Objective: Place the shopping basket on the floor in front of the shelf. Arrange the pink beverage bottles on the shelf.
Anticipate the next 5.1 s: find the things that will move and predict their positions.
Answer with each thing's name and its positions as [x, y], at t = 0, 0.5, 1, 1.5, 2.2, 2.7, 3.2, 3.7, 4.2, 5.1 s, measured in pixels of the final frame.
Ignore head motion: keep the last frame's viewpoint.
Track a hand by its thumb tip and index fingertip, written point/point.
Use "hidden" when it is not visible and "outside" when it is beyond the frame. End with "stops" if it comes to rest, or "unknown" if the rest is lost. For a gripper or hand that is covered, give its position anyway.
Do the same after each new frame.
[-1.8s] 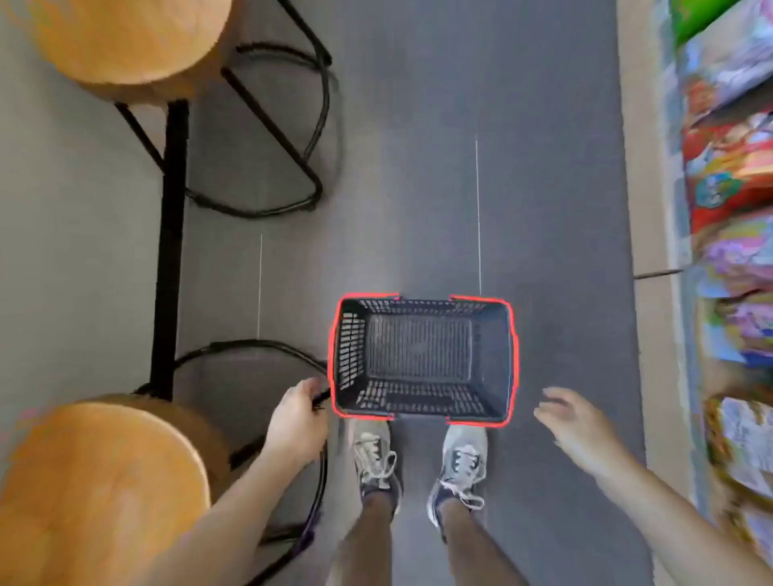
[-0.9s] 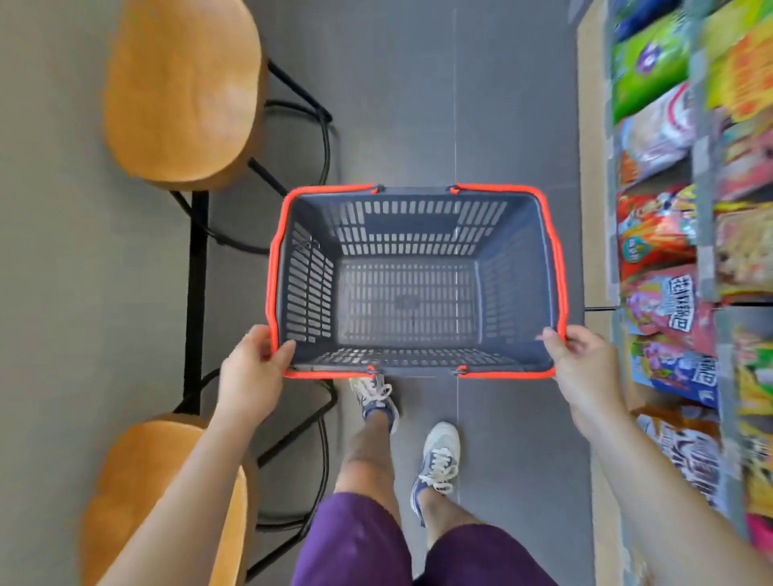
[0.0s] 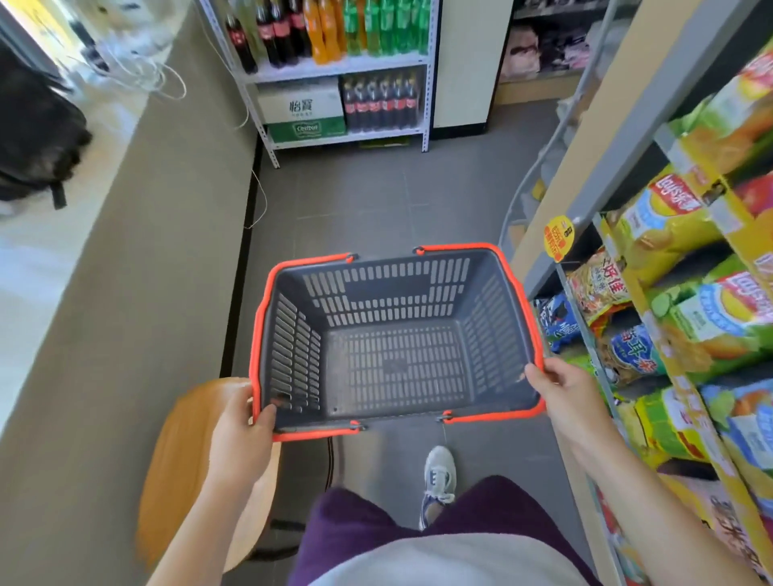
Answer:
black shopping basket with red handles: [396, 344] [358, 186] [354, 96] [341, 77] [344, 140] [350, 161] [344, 158] stops
left hand: [269, 403]/[267, 384] [258, 216]/[259, 206] [272, 100]/[274, 94] [275, 70]/[276, 61] [298, 141]/[299, 140] [311, 163]/[309, 163] [301, 86]/[305, 86] outside outside outside
right hand: [526, 367]/[519, 379] [450, 175]/[446, 177] [424, 81]/[417, 77] [396, 65]/[392, 58] [376, 126]/[374, 127] [375, 149]/[376, 150] [364, 76]/[358, 69] outside outside outside

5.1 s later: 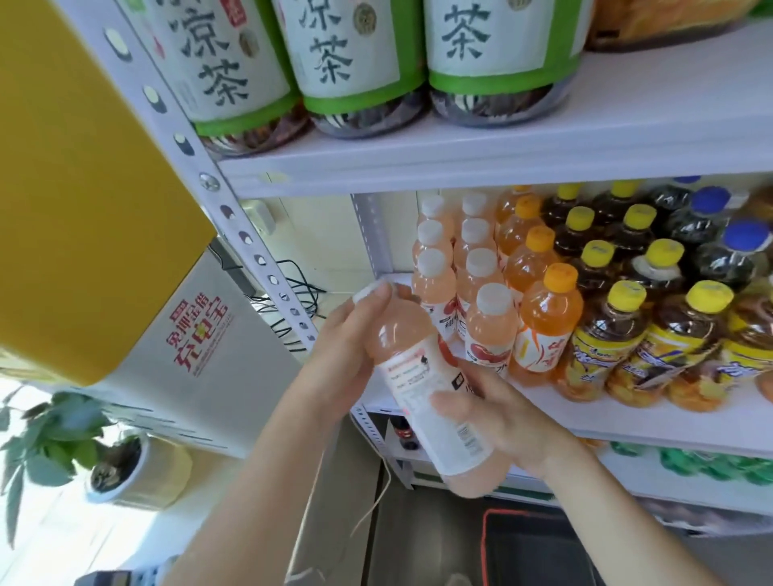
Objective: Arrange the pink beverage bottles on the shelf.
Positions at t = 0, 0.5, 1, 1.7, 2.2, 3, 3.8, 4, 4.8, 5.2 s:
pink cherry drink bottle: [431, 396] [445, 362] [436, 350] [440, 361] [398, 309] [395, 254] [387, 237] stops
pink cherry drink bottle: [492, 332] [492, 332] [492, 332] [492, 332] [485, 337] [479, 334] [480, 348] [469, 359] [447, 343] [458, 357]
left hand: [394, 287]/[415, 297] [393, 267]/[402, 277] [401, 250]/[409, 252] [399, 267]/[393, 281] [396, 285]/[375, 270] [372, 233]/[372, 202] [498, 321]/[476, 299] [479, 315]/[452, 306] [391, 241]/[395, 273] [407, 244]/[406, 269]
right hand: [425, 396]/[400, 368] [499, 383]/[455, 363] [487, 387]/[452, 372] [487, 370]/[441, 412] [490, 336]/[484, 305] [487, 346]/[483, 301] [491, 385]/[500, 331] [466, 414]/[487, 354] [498, 381]/[484, 343] [519, 358]/[460, 409]

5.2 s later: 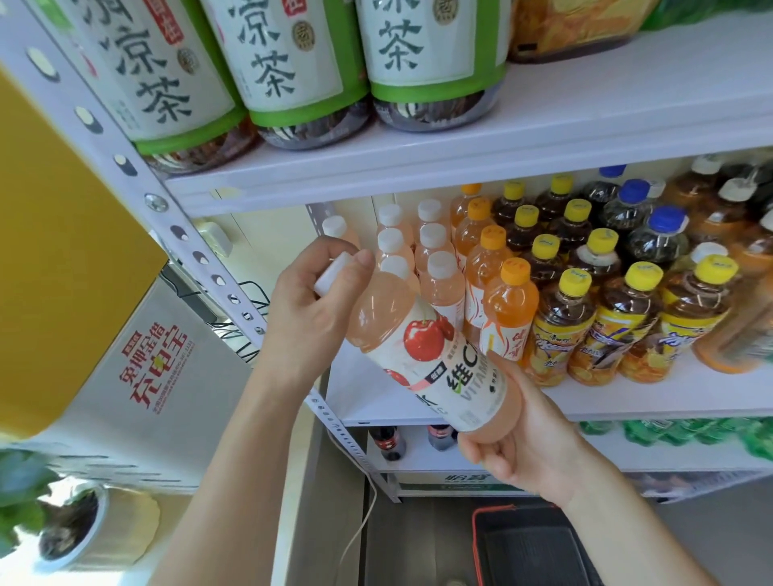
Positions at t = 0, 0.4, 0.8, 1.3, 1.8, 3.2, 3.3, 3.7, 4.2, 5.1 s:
pink cherry drink bottle: [429, 356] [411, 349] [408, 365] [389, 346] [377, 340] [343, 286] [336, 267] stops
pink cherry drink bottle: [396, 271] [396, 271] [396, 271] [396, 271] [396, 271] [407, 308] [408, 311] [366, 379] [342, 401] outside
left hand: [368, 249]/[370, 274] [350, 253]/[346, 283] [359, 269]/[349, 293] [332, 261]/[326, 291] [353, 281]/[331, 270] [332, 280]/[309, 250] [357, 305]/[355, 271] [439, 384]/[409, 340] [400, 345]/[411, 321] [516, 348]/[455, 323]
right hand: [486, 350]/[436, 408] [468, 383]/[455, 346] [469, 363]/[423, 417] [455, 376]/[427, 360] [423, 381]/[419, 357] [389, 315]/[396, 280] [397, 317]/[401, 281] [405, 313]/[392, 289] [451, 418]/[407, 413] [600, 431]/[550, 451]

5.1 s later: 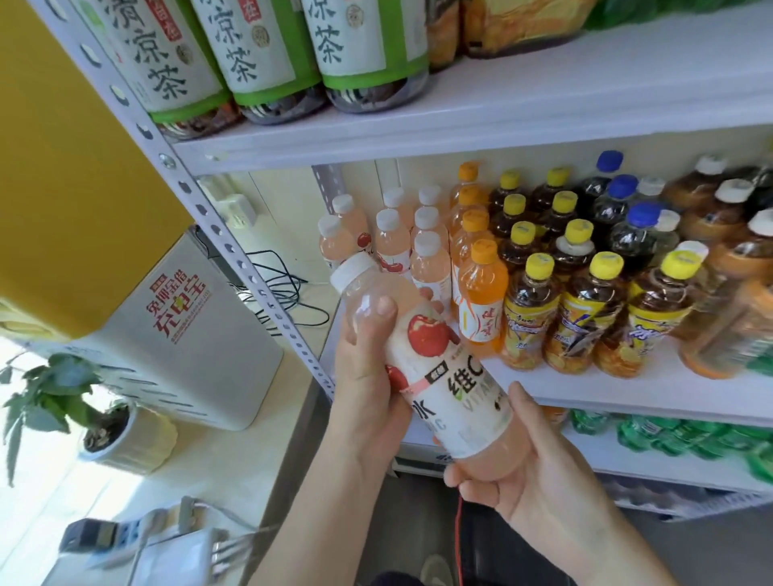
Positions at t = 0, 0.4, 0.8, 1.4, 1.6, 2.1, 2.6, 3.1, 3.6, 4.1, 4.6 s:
pink cherry drink bottle: [435, 369] [469, 370] [408, 355] [384, 310] [373, 293] [361, 276] [363, 278] [353, 295] [352, 287] [338, 287] [338, 290]
pink cherry drink bottle: [393, 244] [393, 244] [393, 244] [393, 244] [393, 244] [393, 244] [393, 244] [393, 244] [393, 244] [390, 244] [392, 266]
left hand: [413, 292]/[405, 285] [425, 296]/[402, 284] [375, 302]/[364, 278] [328, 244]/[351, 254] [322, 235]/[345, 241] [312, 216]/[331, 229] [307, 226]/[321, 242] [340, 241]/[335, 247] [356, 270]/[345, 251] [333, 254]/[317, 245] [334, 259]/[314, 237]
right hand: [499, 380]/[457, 392] [462, 449]/[494, 361] [480, 361]/[412, 390] [411, 396]/[441, 324] [405, 384]/[430, 310] [427, 318]/[413, 293] [398, 354]/[410, 285] [381, 362]/[391, 317] [397, 324]/[393, 301] [380, 259]/[370, 239] [383, 232]/[376, 222]

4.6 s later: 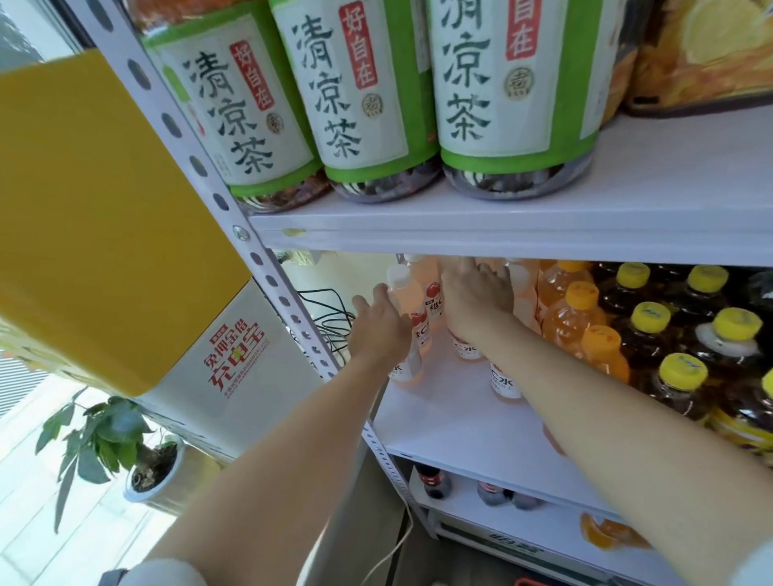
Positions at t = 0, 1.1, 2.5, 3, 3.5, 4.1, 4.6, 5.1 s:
pink cherry drink bottle: [464, 324] [556, 501] [660, 567] [638, 561] [607, 570] outside [558, 572] [495, 499]
left hand: [401, 315]/[380, 288] [583, 459]/[544, 407] [675, 481]/[582, 391] [522, 414]/[520, 383] [506, 402]/[498, 414] [531, 431]/[479, 430] [515, 378]/[476, 391] [468, 395]/[465, 374]
right hand: [461, 292]/[452, 278] outside/[598, 471] outside/[648, 555] outside outside/[657, 577] outside/[631, 552] outside/[580, 555] [592, 512]/[503, 537]

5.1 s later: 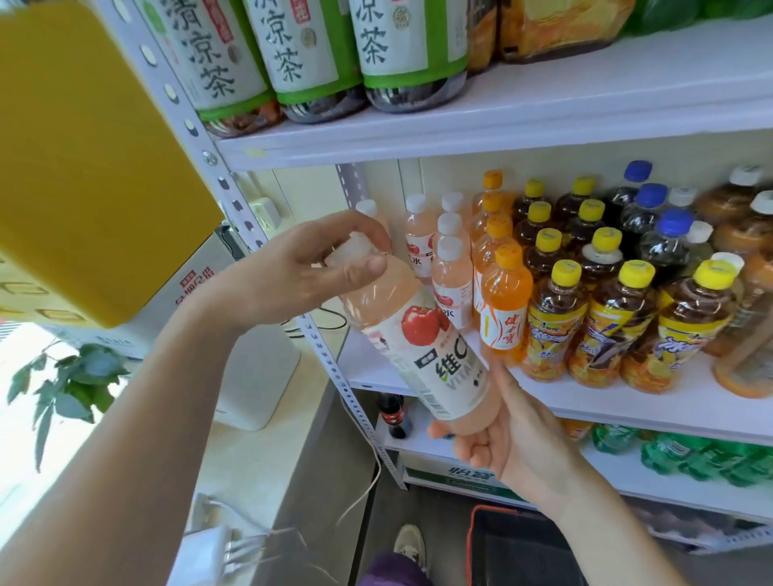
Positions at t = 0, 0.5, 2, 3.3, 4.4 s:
pink cherry drink bottle: [417, 338] [380, 319] [343, 301] [342, 307] [342, 307]
pink cherry drink bottle: [422, 236] [422, 236] [422, 236] [420, 243] [448, 340]
left hand: [390, 255]/[393, 253] [391, 286]/[376, 259] [313, 279]/[318, 278] [420, 232]/[419, 216] [466, 307]/[434, 293]
right hand: [492, 359]/[432, 390] [398, 359]/[402, 337] [402, 335]/[383, 310] [440, 314]/[437, 277] [457, 404]/[487, 355]

